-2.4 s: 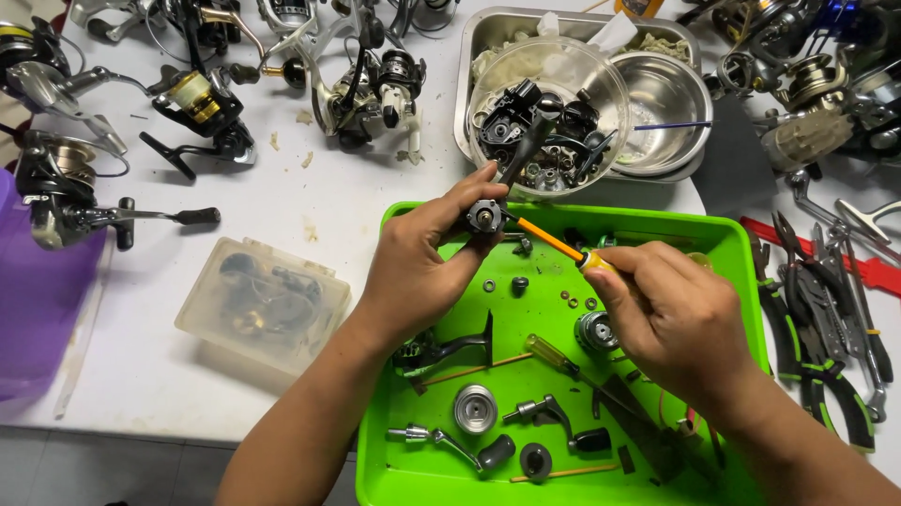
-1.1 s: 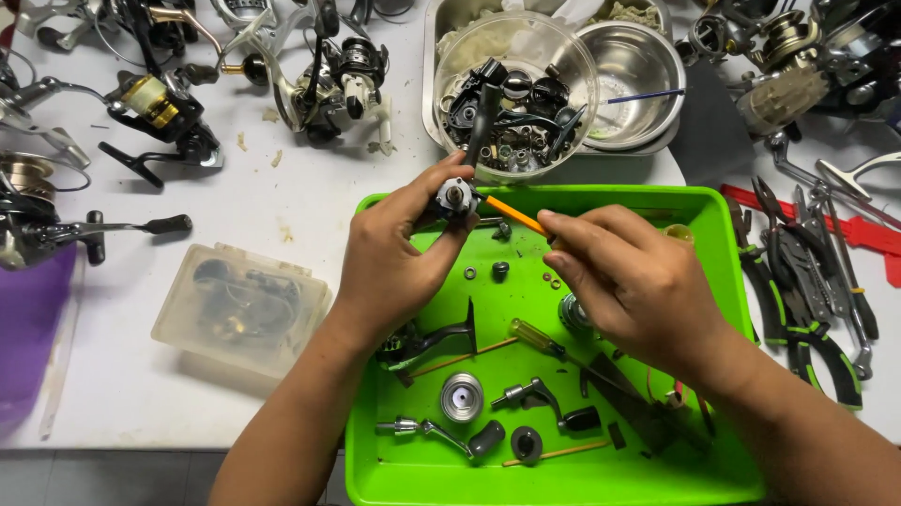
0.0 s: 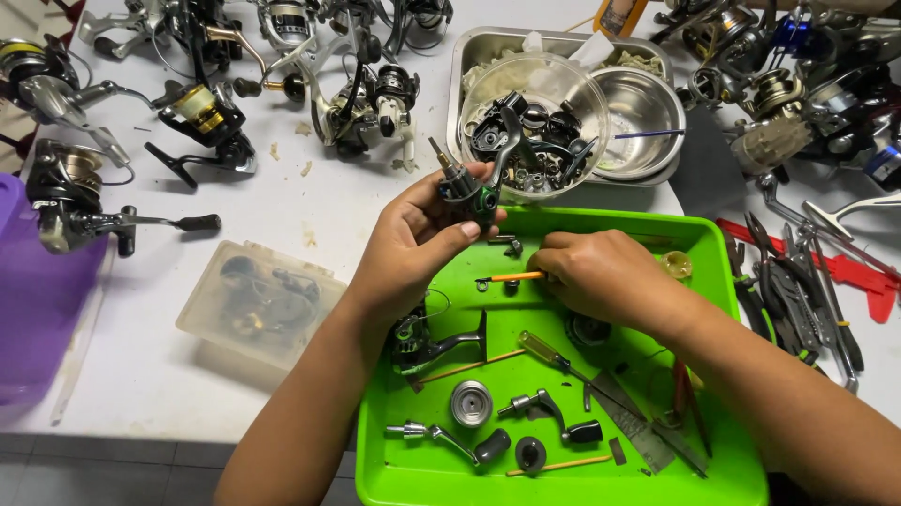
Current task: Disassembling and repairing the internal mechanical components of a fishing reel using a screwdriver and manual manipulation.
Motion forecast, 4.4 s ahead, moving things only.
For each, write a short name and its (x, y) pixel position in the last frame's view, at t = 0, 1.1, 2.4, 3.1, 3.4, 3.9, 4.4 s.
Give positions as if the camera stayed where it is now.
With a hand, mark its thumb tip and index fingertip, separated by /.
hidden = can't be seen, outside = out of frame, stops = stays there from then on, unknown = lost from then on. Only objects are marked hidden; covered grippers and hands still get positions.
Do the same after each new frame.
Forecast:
black fishing reel body: (472, 195) (466, 198) (492, 208) (495, 210) (499, 216) stops
yellow screwdriver with orange shaft: (552, 274) (568, 269) (589, 258) (588, 260) (602, 264) stops
left hand: (480, 228)/(484, 170) (458, 226)/(478, 170) (492, 239)/(507, 184) (495, 243)/(506, 183) (499, 249)/(509, 187) stops
right hand: (554, 279)/(554, 276) (565, 282)/(541, 266) (598, 272)/(585, 259) (615, 278)/(589, 261) (606, 276)/(603, 256) (603, 286)/(605, 262) (610, 282)/(619, 258)

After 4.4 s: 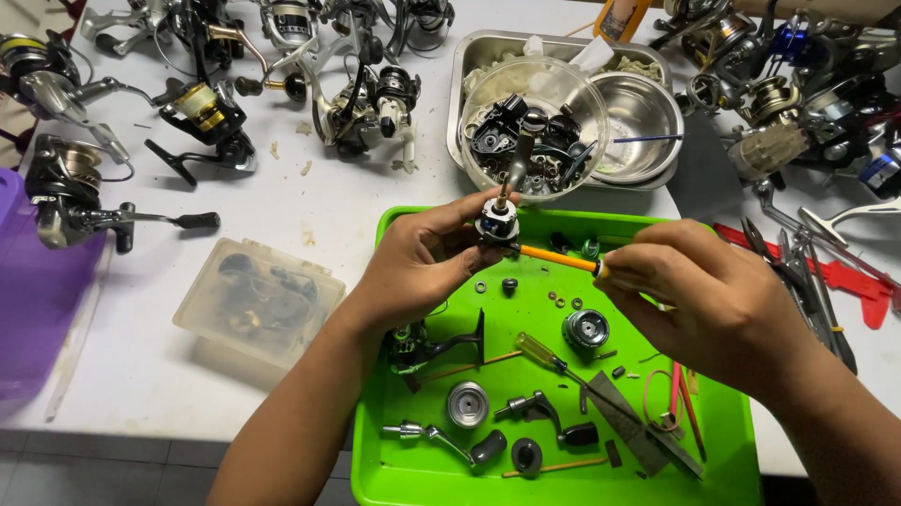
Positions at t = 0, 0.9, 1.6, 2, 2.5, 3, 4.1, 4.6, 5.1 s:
black fishing reel body: (498, 222) (504, 226) (508, 231) (507, 230) (508, 233) (510, 237) (514, 243) (519, 248) (519, 252)
yellow screwdriver with orange shaft: (602, 268) (604, 276) (596, 281) (602, 283) (601, 292) (597, 292) (593, 294) (594, 301) (594, 305)
left hand: (491, 252)/(506, 189) (495, 259)/(508, 193) (497, 261)/(512, 197) (493, 261)/(511, 196) (489, 261)/(511, 199) (497, 266)/(516, 205) (503, 274)/(518, 212) (509, 279)/(528, 218) (509, 285)/(526, 223)
right hand: (607, 285)/(615, 262) (605, 285)/(609, 265) (609, 305)/(593, 283) (610, 310)/(602, 284) (598, 322)/(591, 283) (605, 310)/(584, 281) (606, 322)/(580, 288) (610, 312)/(574, 293) (597, 335)/(574, 298)

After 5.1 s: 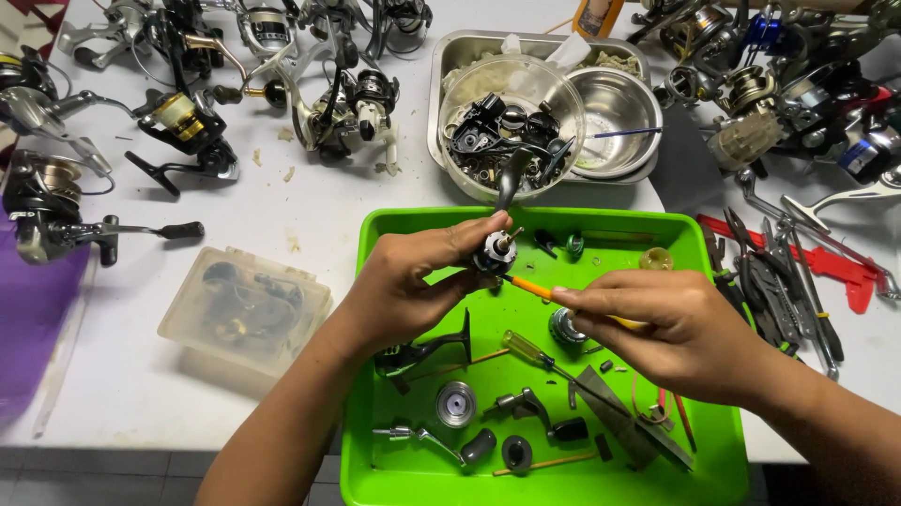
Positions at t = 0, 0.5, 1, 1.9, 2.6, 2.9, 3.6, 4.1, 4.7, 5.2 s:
black fishing reel body: (496, 250) (485, 232) (469, 219) (459, 219) (452, 217) (450, 219) (457, 229) (458, 224) (461, 233) (455, 235)
yellow screwdriver with orange shaft: (570, 301) (597, 296) (761, 272) (764, 270) (755, 247) stops
left hand: (488, 283)/(500, 222) (483, 264)/(491, 199) (473, 249)/(476, 195) (473, 250)/(465, 204) (468, 246)/(459, 203) (469, 249)/(461, 202) (477, 261)/(469, 209) (474, 254)/(463, 203) (470, 261)/(465, 214) (466, 264)/(461, 216)
right hand: (576, 330)/(552, 294) (604, 322)/(573, 285) (758, 294)/(766, 252) (762, 273)/(776, 251) (650, 270)/(672, 226) (687, 247)/(700, 213) (673, 263)/(679, 232) (664, 263)/(667, 240) (695, 257)/(696, 233) (701, 253)/(702, 225)

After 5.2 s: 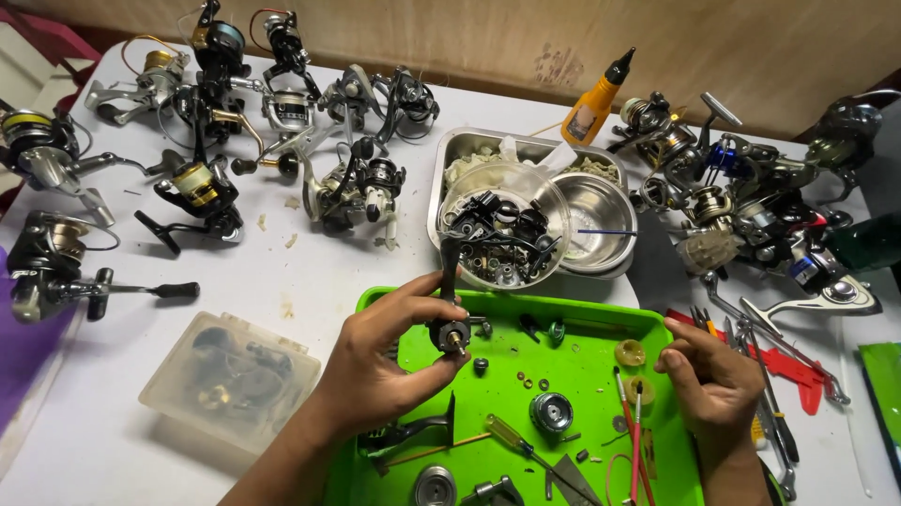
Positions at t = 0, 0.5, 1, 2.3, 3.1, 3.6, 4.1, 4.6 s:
black fishing reel body: (452, 333) (450, 322) (454, 312) (435, 309) (459, 326) (450, 327) (448, 325) (442, 324)
left hand: (460, 360)/(460, 318) (461, 350)/(462, 300) (464, 339)/(465, 286) (454, 333)/(447, 286) (468, 353)/(468, 309) (466, 349)/(466, 314) (465, 347)/(465, 307) (463, 347)/(462, 307)
right hand: (670, 353)/(671, 327) (644, 348)/(656, 309) (628, 354)/(648, 299) (625, 353)/(646, 300) (521, 374)/(520, 335) (465, 331)/(472, 323) (457, 323)/(469, 317) (450, 323)/(469, 318)

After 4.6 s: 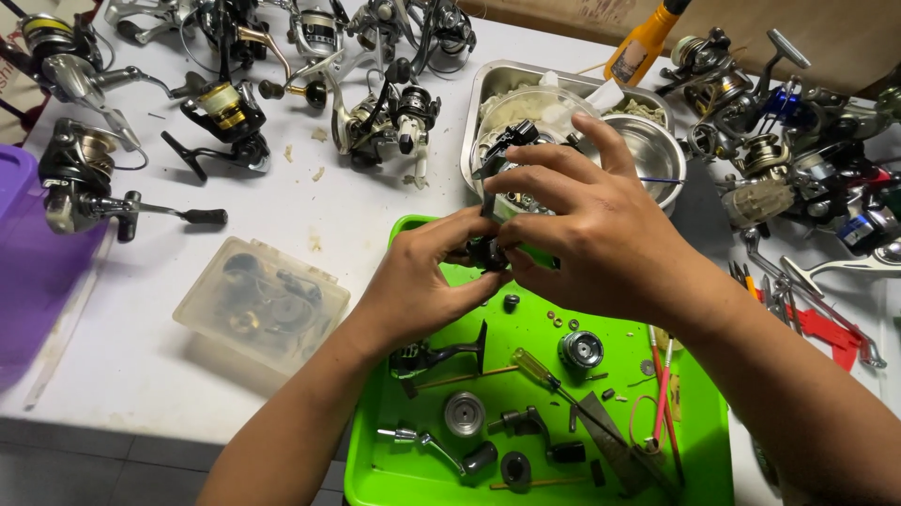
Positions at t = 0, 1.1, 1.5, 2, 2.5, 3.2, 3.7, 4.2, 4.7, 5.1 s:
black fishing reel body: (486, 250) (486, 232) stops
left hand: (507, 275)/(508, 234) (505, 258)/(500, 218) stops
right hand: (496, 248)/(517, 242) (759, 245)/(822, 136) (568, 316)/(562, 243) (570, 301)/(544, 272) (602, 398)/(612, 396) (664, 361)/(668, 348) (803, 364)/(793, 386) (890, 397)/(865, 419) outside/(879, 425) (729, 395)/(738, 426)

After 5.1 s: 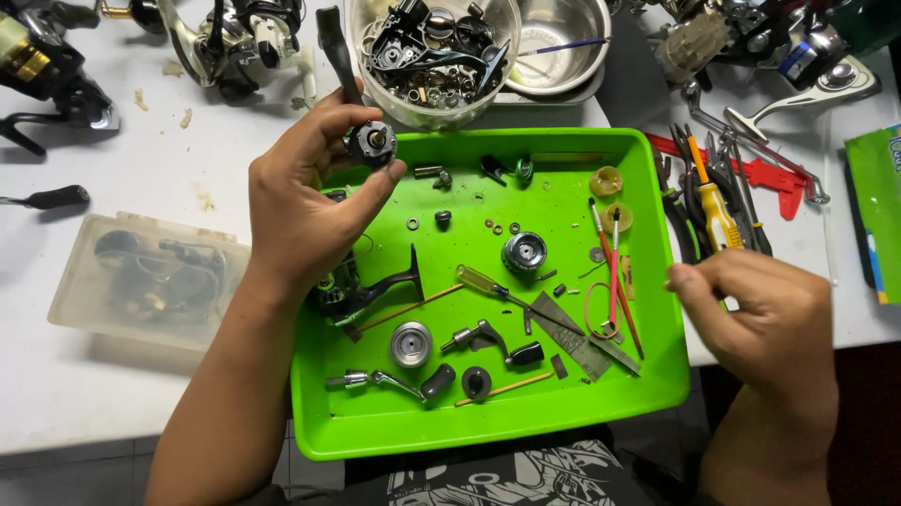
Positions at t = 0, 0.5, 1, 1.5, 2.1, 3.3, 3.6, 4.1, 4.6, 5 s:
black fishing reel body: (372, 141) (376, 143) (377, 146) (380, 150) (398, 167) (394, 167) (391, 162) (387, 150) stops
thin wooden stick: (505, 388) (505, 388) (508, 391) (566, 263) (485, 110) (494, 138) (505, 113) (488, 160) (458, 189) (461, 179)
left hand: (400, 165)/(378, 117) (405, 166)/(382, 119) (404, 168)/(381, 121) (409, 175)/(386, 125) (415, 200)/(408, 144) (410, 194)/(404, 134) (409, 192)/(400, 130) (403, 179)/(389, 122) (394, 180)/(385, 125) (392, 180)/(381, 126)
right hand: (673, 266)/(685, 295) (534, 380)/(550, 376) (536, 380)/(539, 385) (575, 304)/(533, 278) (445, 144)/(444, 131) (435, 157)/(440, 147) (466, 138)/(461, 130) (430, 170)/(437, 162) (408, 172)/(398, 175) (405, 167)/(395, 166)

